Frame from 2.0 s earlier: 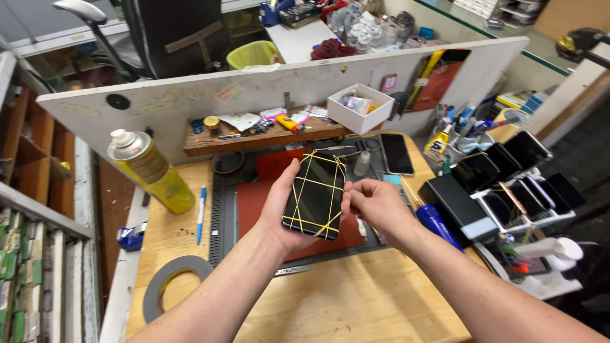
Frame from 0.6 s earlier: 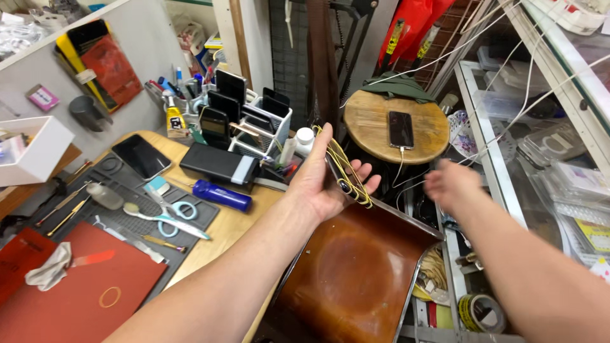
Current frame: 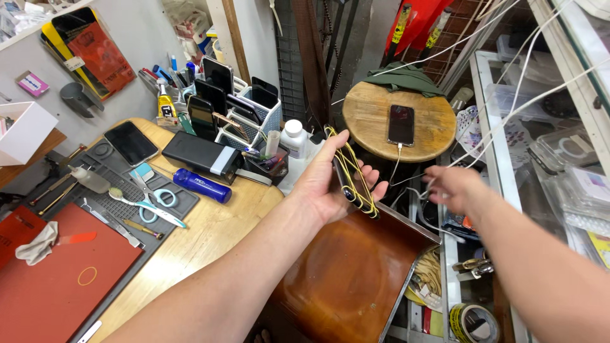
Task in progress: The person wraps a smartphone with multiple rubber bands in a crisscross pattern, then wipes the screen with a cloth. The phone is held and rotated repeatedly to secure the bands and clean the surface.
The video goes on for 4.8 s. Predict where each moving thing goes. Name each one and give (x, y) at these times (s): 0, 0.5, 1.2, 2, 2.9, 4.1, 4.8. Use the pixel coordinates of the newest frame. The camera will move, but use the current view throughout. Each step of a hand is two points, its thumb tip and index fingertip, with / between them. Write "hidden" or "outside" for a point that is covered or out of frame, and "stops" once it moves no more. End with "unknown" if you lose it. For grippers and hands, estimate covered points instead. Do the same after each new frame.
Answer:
black smartphone wrapped in yellow rubber bands: (351, 176) (348, 187) (280, 190) (120, 203) (76, 133) (77, 179) (55, 201)
white charging cable: (501, 125) (440, 116) (382, 145) (285, 155) (208, 119) (209, 116) (216, 135)
left hand: (342, 131)/(355, 161) (332, 140)/(364, 168) (276, 147)/(302, 157) (69, 164)/(122, 181) (14, 100)/(77, 116) (31, 186)/(67, 161) outside/(37, 183)
right hand: (434, 168)/(430, 169) (429, 108)/(416, 107) (289, 221)/(282, 209) (222, 139)/(207, 154) (51, 116)/(90, 136) (71, 154)/(82, 153) (76, 185)/(82, 183)

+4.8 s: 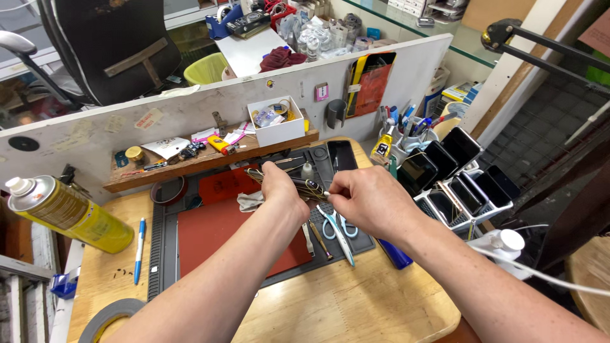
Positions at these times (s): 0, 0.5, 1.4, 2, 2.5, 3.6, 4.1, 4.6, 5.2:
black smartphone wrapped in yellow rubber bands: (295, 184) (279, 174) (301, 170) (300, 177) (303, 179) (296, 160) (298, 161) (304, 169) (328, 181)
white charging cable: (524, 268) (369, 228) (382, 237) (378, 238) (379, 236) (387, 211) (412, 242) (430, 254) (428, 259)
left hand: (273, 164)/(294, 164) (275, 161)/(287, 160) (276, 149)/(283, 145) (263, 150)/(271, 142) (257, 154)/(273, 151) (265, 146)/(271, 142) (272, 148)/(278, 144) (276, 157)/(286, 157) (320, 174)/(334, 174)
right hand: (334, 196)/(335, 195) (321, 176)/(313, 177) (314, 179)/(307, 175) (312, 183)/(305, 181) (314, 183)/(307, 181) (335, 191)/(326, 176) (339, 194)/(338, 167) (343, 203)/(335, 185) (354, 196)/(350, 196)

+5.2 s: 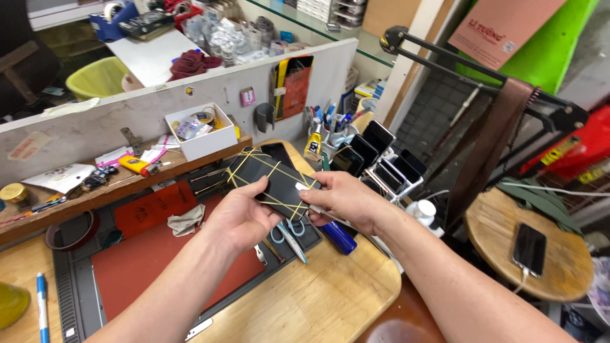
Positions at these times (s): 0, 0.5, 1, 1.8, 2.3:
black smartphone wrapped in yellow rubber bands: (273, 183) (339, 198) (480, 204) outside outside
white charging cable: (372, 239) (464, 293) outside outside outside
left hand: (264, 177)/(277, 175) (340, 182)/(354, 183) (492, 191)/(504, 197) outside outside
right hand: (300, 193)/(296, 194) (363, 197)/(360, 203) (536, 182)/(527, 200) outside outside

